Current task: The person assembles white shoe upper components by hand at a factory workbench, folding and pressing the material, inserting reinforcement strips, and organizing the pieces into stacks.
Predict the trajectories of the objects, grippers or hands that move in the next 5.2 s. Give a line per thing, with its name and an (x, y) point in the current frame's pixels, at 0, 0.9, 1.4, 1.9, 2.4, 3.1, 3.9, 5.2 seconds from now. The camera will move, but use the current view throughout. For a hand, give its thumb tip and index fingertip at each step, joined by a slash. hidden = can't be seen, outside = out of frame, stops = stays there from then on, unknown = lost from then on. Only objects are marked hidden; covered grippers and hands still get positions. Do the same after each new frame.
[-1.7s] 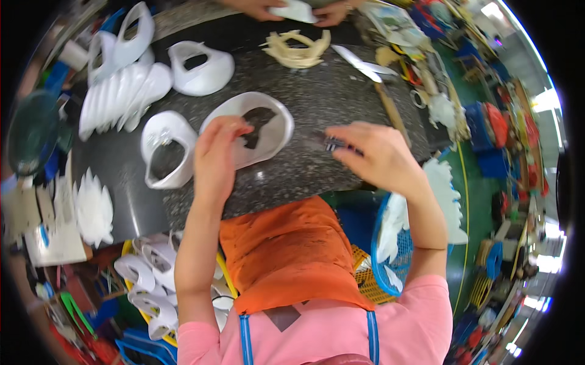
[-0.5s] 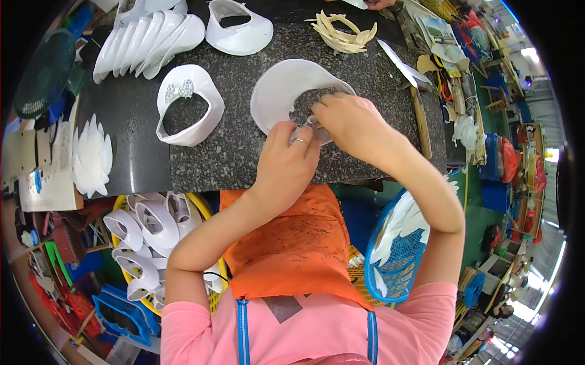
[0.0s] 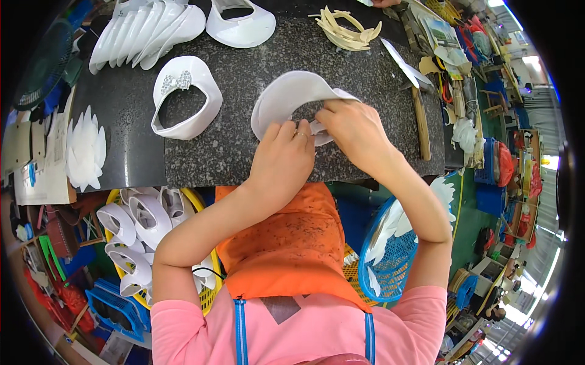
white shoe upper with glitter bow: (294, 102) (307, 127) (305, 118) (293, 99) (296, 99) (290, 96) (316, 125) (318, 130)
left hand: (304, 154)/(305, 136) (305, 166)/(312, 149) (309, 167)/(314, 153) (315, 156)/(314, 136) (311, 160)/(312, 141) (308, 160)/(313, 135) (311, 169)/(316, 149) (312, 170)/(318, 147)
right hand: (328, 128)/(327, 122) (339, 155)/(326, 137) (337, 144)/(327, 124) (330, 123)/(337, 122) (331, 126)/(331, 116) (327, 119)/(327, 114) (342, 147)/(329, 128) (340, 151)/(325, 131)

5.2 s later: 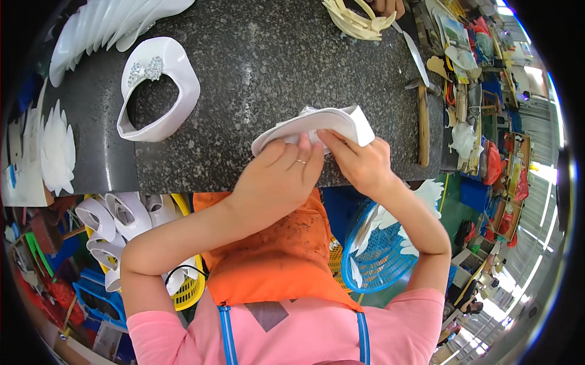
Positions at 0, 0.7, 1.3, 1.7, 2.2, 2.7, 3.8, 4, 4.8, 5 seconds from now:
white shoe upper with glitter bow: (313, 126) (284, 85) (272, 88) (291, 102) (296, 110) (299, 118) (313, 137) (310, 117) (319, 131) (325, 155)
left hand: (303, 170)/(312, 146) (312, 152)/(318, 125) (305, 153)/(308, 131) (310, 154)/(306, 137) (308, 165)/(302, 149) (299, 176)/(306, 154) (282, 175)/(295, 152) (282, 170)/(296, 148) (317, 190)/(308, 175) (316, 192)/(304, 184)
right hand: (335, 149)/(321, 128) (320, 115)/(326, 111) (318, 118)/(323, 112) (330, 137)/(325, 128) (334, 147)/(327, 129) (336, 154)/(324, 134) (333, 167)/(327, 142) (339, 157)/(334, 136) (342, 149)/(322, 142) (351, 147)/(333, 150)

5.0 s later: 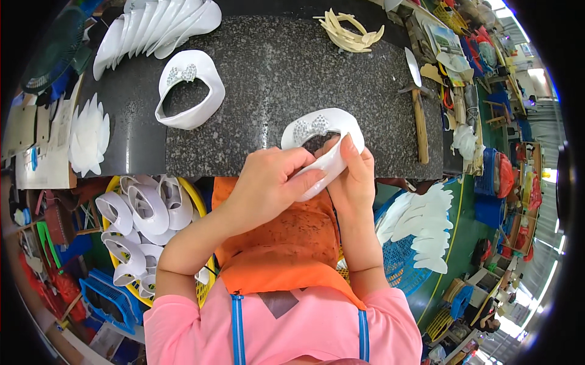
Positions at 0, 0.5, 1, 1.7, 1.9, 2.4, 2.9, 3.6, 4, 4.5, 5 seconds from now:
white shoe upper with glitter bow: (324, 146) (317, 134) (312, 121) (298, 124) (311, 127) (290, 105) (304, 179) (295, 142) (307, 122) (290, 125) (287, 132)
left hand: (317, 177)/(308, 173) (315, 171)/(303, 177) (331, 177)/(314, 169) (293, 186)/(295, 166) (252, 150)/(273, 128) (269, 116)/(282, 114) (307, 171)/(304, 165) (255, 128)/(268, 132) (309, 175)/(303, 163) (306, 167)/(309, 163) (309, 175)/(313, 170)
right hand: (347, 139)/(332, 142) (334, 137)/(318, 139) (347, 120)/(322, 134) (339, 114)/(309, 123) (355, 113)/(339, 123) (288, 167)/(299, 159) (295, 110)/(321, 126) (335, 129)/(320, 121) (341, 121)/(327, 123) (328, 123)/(310, 134) (318, 141)/(304, 138)

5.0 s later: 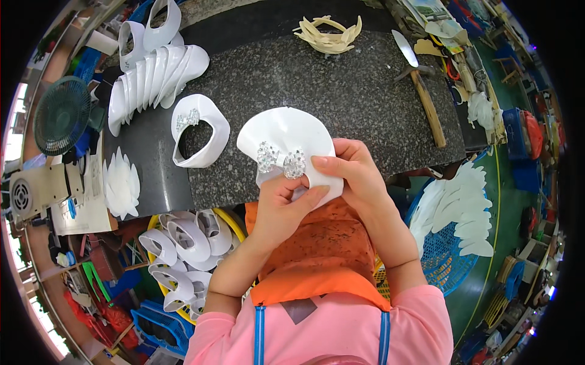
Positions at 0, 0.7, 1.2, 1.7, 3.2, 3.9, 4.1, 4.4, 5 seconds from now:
white shoe upper with glitter bow: (288, 153) (290, 178) (301, 191) (306, 205) (269, 131) (309, 140) (315, 123) (326, 135) (175, 120)
left hand: (319, 188)/(324, 183) (271, 137)/(275, 148) (305, 180)/(299, 173) (306, 190)/(303, 187) (263, 143)/(273, 134) (268, 141)/(259, 124) (317, 186)/(303, 160) (319, 189)/(309, 181) (223, 168)/(215, 161)
right hand: (315, 156)/(306, 155) (302, 172)/(305, 171) (298, 158)/(311, 167) (301, 182)/(308, 184) (302, 178)/(308, 169) (349, 133)/(331, 127) (349, 126)/(333, 121) (357, 124)/(342, 119) (334, 135)/(321, 140)

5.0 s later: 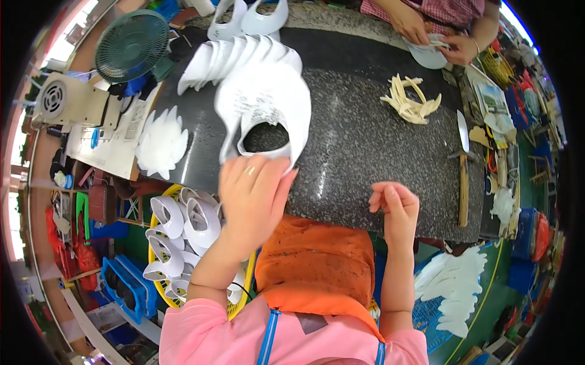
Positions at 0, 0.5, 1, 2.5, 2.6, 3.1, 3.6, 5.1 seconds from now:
white shoe upper with glitter bow: (263, 111) (278, 129) (266, 147) hidden hidden hidden hidden hidden
white shoe upper with glitter bow: (267, 146) (273, 142) (279, 138) hidden hidden hidden hidden hidden
plain white shoe upper: (227, 20) (227, 20) (227, 20) outside outside outside outside (291, 144)
plain white shoe upper: (265, 16) (265, 16) (265, 16) (265, 16) (265, 16) (323, 21) (340, 38) (358, 50)
plain white shoe upper: hidden hidden hidden hidden hidden (295, 35) (311, 48) (324, 47)
left hand: (287, 176)/(286, 166) (284, 172)/(285, 157) (260, 176)/(258, 153) (249, 15)/(245, 6) (252, 2)/outside (308, 10)/outside outside (337, 218)/(346, 212)
right hand: (388, 186)/(374, 185) (317, 203)/(315, 170) (290, 185)/(296, 164) (324, 186)/(325, 184) (324, 185)/(326, 183) (310, 46)/(314, 37) (346, 61)/(348, 50) (428, 270)/(432, 267)

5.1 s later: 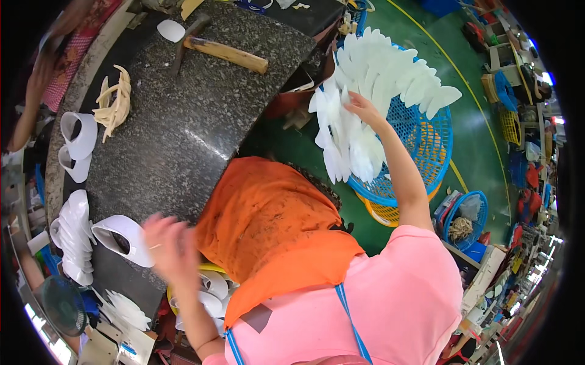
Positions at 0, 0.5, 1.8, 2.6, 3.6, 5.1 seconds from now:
bunch of white reinforcement pieces: (346, 132) (358, 145) (302, 176) (200, 163) (365, 118) (299, 251)
single white reinforcement piece: hidden hidden hidden hidden (162, 227) (197, 244)
left hand: (189, 229)/(182, 224) (332, 181)/(338, 176) (199, 203)/(198, 188) (190, 219)/(132, 215) (151, 227)/(141, 212) (189, 256)/(185, 254)
right hand: (350, 104)/(351, 96) (405, 110)/(400, 111) (327, 128)/(323, 126) (257, 127)/(237, 124) (421, 73)/(405, 70) (203, 230)/(201, 226)

